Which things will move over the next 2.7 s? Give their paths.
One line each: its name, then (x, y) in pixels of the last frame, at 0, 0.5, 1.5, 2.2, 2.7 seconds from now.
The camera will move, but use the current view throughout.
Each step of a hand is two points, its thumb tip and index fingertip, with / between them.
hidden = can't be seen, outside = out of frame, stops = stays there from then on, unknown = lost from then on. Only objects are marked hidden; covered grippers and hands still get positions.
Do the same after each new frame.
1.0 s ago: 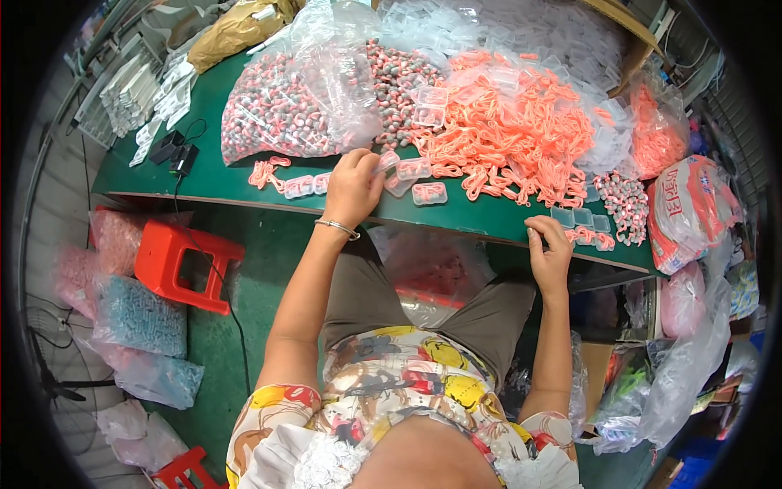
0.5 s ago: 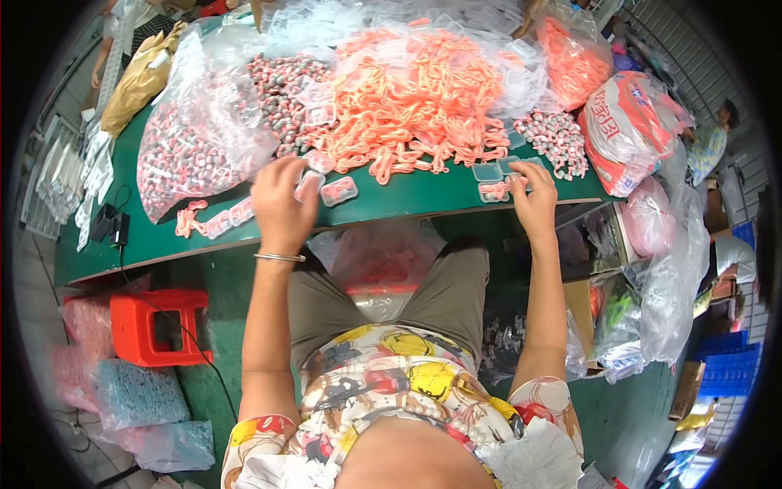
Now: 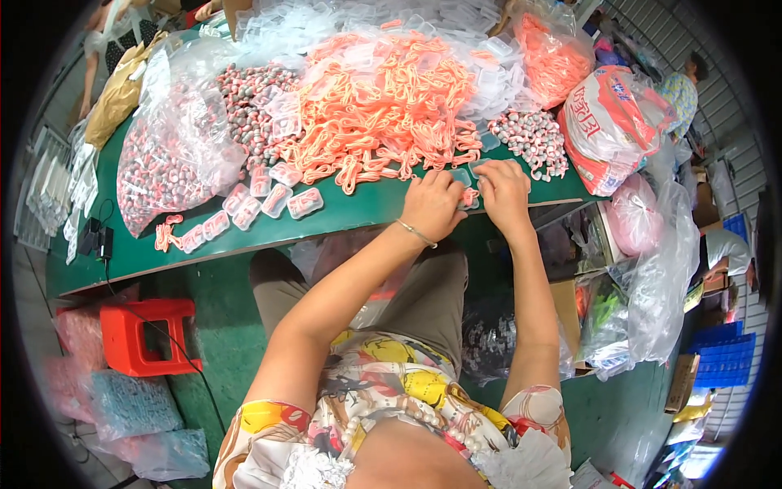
small clear plastic case with orange earplugs: (466, 192) (427, 202) (421, 201) (433, 201) (424, 198)
left hand: (460, 216)/(461, 188) (415, 224)/(423, 194) (416, 218)/(414, 180) (427, 212)/(424, 194) (423, 204)/(415, 193)
right hand: (483, 180)/(478, 171) (437, 191)/(436, 177) (441, 218)/(438, 200) (450, 201)/(452, 181) (432, 200)/(432, 189)

